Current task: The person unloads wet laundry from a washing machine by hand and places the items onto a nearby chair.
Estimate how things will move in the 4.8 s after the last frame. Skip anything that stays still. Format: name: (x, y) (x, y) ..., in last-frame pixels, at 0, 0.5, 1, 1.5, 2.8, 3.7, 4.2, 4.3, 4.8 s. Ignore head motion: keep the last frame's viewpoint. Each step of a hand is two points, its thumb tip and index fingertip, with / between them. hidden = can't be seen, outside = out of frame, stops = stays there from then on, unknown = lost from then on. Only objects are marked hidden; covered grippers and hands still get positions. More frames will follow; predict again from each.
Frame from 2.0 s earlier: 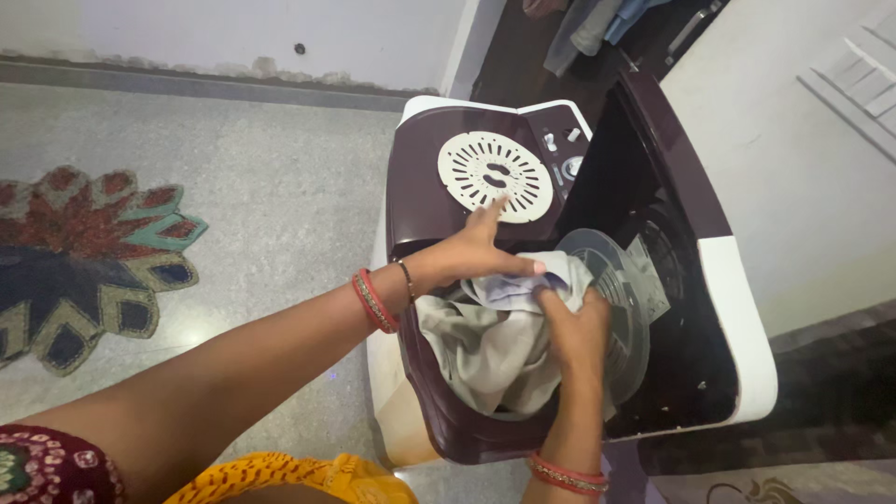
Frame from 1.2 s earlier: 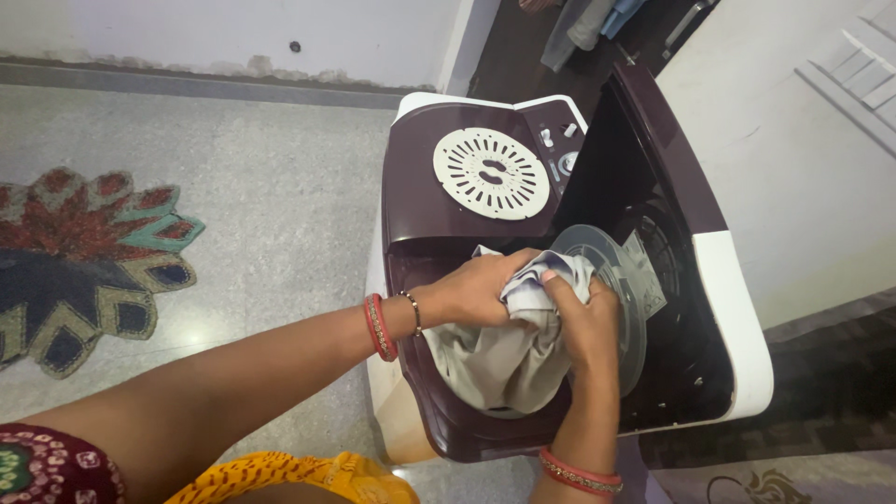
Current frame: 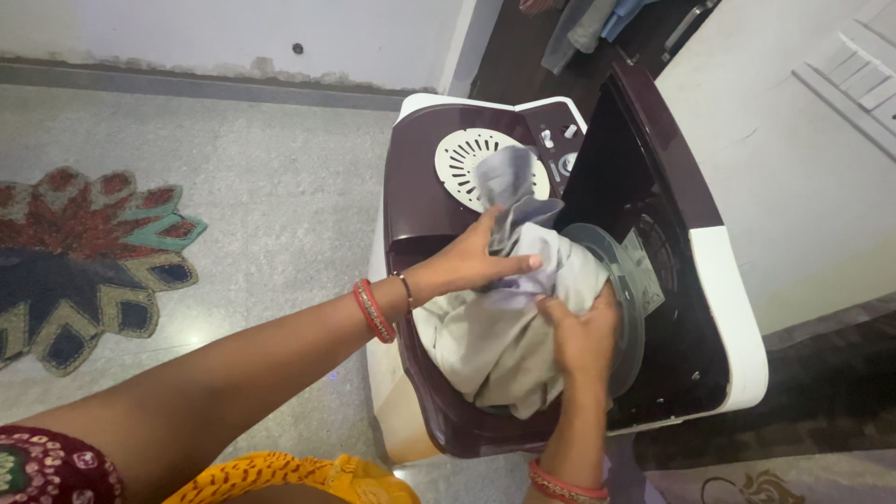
light grey trousers: (510, 308) (515, 294) (505, 311) (515, 247) (530, 279) (489, 287) (526, 272) (526, 277) (502, 264)
left hand: (535, 264)/(504, 207) (525, 352)/(487, 317) (539, 256)/(555, 243) (521, 153)/(534, 150) (527, 279)/(541, 233) (543, 262)/(545, 195) (488, 321)/(475, 233) (491, 285)/(495, 235) (543, 195)/(555, 178)
right hand: (541, 297)/(572, 263) (555, 279)/(580, 249) (567, 282)/(601, 276) (521, 283)/(537, 262) (582, 229)/(581, 223) (547, 251)/(567, 221) (578, 238)/(595, 221) (576, 238)/(590, 216) (487, 270)/(565, 208)

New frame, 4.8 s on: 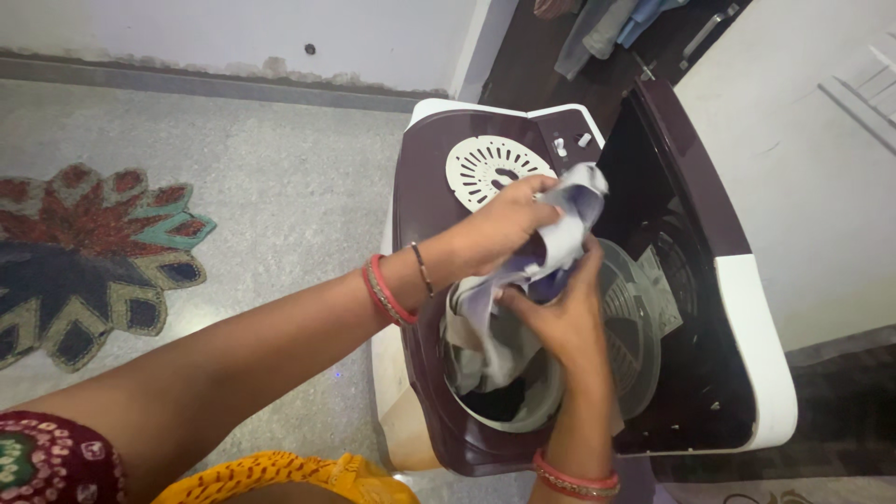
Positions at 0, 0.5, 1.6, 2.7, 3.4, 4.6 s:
light grey trousers: (515, 283) (565, 277) (570, 227) (555, 295) (508, 281) (514, 366)
left hand: (559, 212)/(572, 194) (542, 268)/(574, 163) (550, 131)/(579, 148) (517, 371)/(518, 279) (492, 197)/(507, 204) (495, 323)/(509, 334)
right hand: (499, 289)/(582, 226) (599, 251)/(614, 225) (481, 329)/(506, 291) (612, 254)/(684, 231) (489, 348)/(592, 270) (559, 426)/(546, 390)

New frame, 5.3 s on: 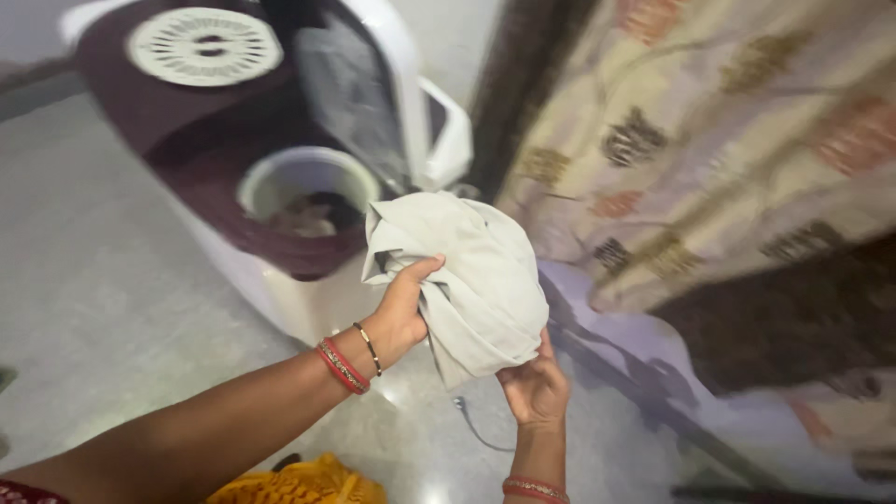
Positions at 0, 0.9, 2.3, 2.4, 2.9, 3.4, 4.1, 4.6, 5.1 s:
light grey trousers: (465, 283) outside outside outside outside outside outside hidden hidden
left hand: (442, 257)/(454, 257) outside outside outside outside outside outside (807, 488)/(802, 460) (614, 468)/(603, 436)
right hand: (531, 360)/(531, 311) outside outside outside outside outside outside (872, 483)/(864, 467) (644, 421)/(636, 403)

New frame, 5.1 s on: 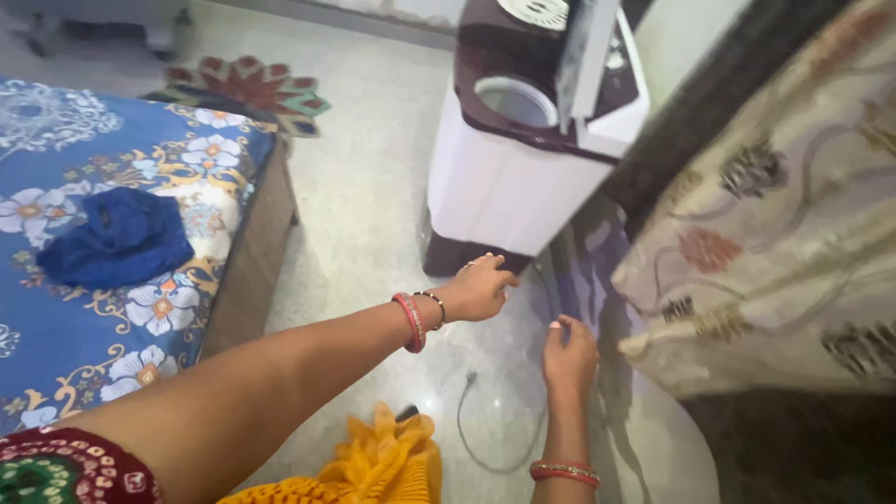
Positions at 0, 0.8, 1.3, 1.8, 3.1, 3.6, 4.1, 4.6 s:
left hand: (502, 298)/(517, 283) (469, 93)/(481, 84) (486, 52)/(496, 47) (502, 85)/(505, 79) (500, 88)/(499, 93) (497, 114)/(495, 119) (495, 132)/(494, 137) (502, 125)/(505, 127)
right hand: (556, 324)/(565, 318) (494, 109)/(497, 109) (527, 97)/(526, 93) (511, 127)/(511, 128) (496, 141)/(501, 153) (486, 147)/(487, 148) (485, 163)/(488, 167) (508, 133)/(514, 143)

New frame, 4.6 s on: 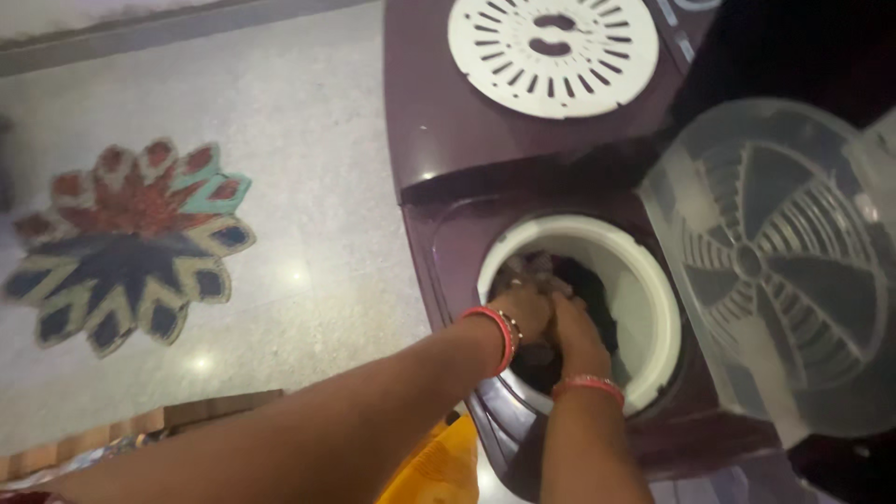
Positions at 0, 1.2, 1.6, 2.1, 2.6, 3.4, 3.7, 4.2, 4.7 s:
pink striped floral cloth: (536, 277) (571, 311) (589, 284) (591, 270) (577, 269) (592, 277) (597, 284) (615, 296) (611, 307)
left hand: (540, 319)/(541, 303) (559, 318)/(567, 295) (572, 291)/(569, 267) (571, 292)/(560, 248) (578, 331)/(563, 297) (580, 285)/(564, 285) (607, 292)/(577, 259) (598, 368)/(589, 280) (581, 332)/(573, 309)
right hand: (548, 299)/(559, 297) (580, 270)/(577, 265) (605, 289)/(618, 277) (589, 300)/(599, 288) (593, 273)/(599, 278) (606, 298)/(597, 285) (632, 300)/(625, 290) (640, 305)/(645, 298) (642, 301)/(646, 283)

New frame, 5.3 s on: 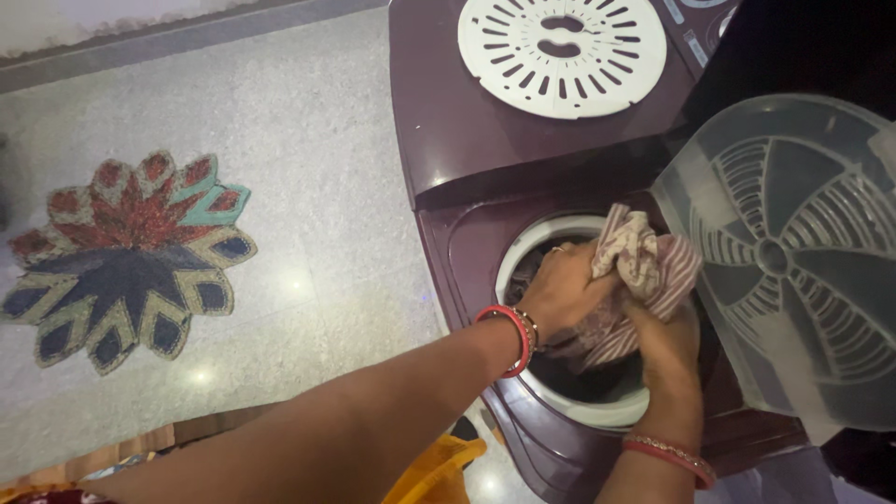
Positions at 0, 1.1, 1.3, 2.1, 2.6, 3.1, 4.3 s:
pink striped floral cloth: (630, 283) (626, 267) (645, 267) (630, 249) (653, 262) (612, 273) (623, 276)
left hand: (618, 274)/(613, 258) (607, 251)/(572, 202) (646, 302)/(592, 188) (606, 244)/(587, 202) (638, 355)/(651, 254) (604, 250)/(605, 255) (617, 268)/(606, 260)
right hand: (624, 298)/(640, 275) (606, 304)/(638, 273) (660, 283)/(697, 300) (647, 291)/(646, 292) (755, 329)/(711, 308) (690, 283)/(672, 258) (598, 309)/(682, 257)

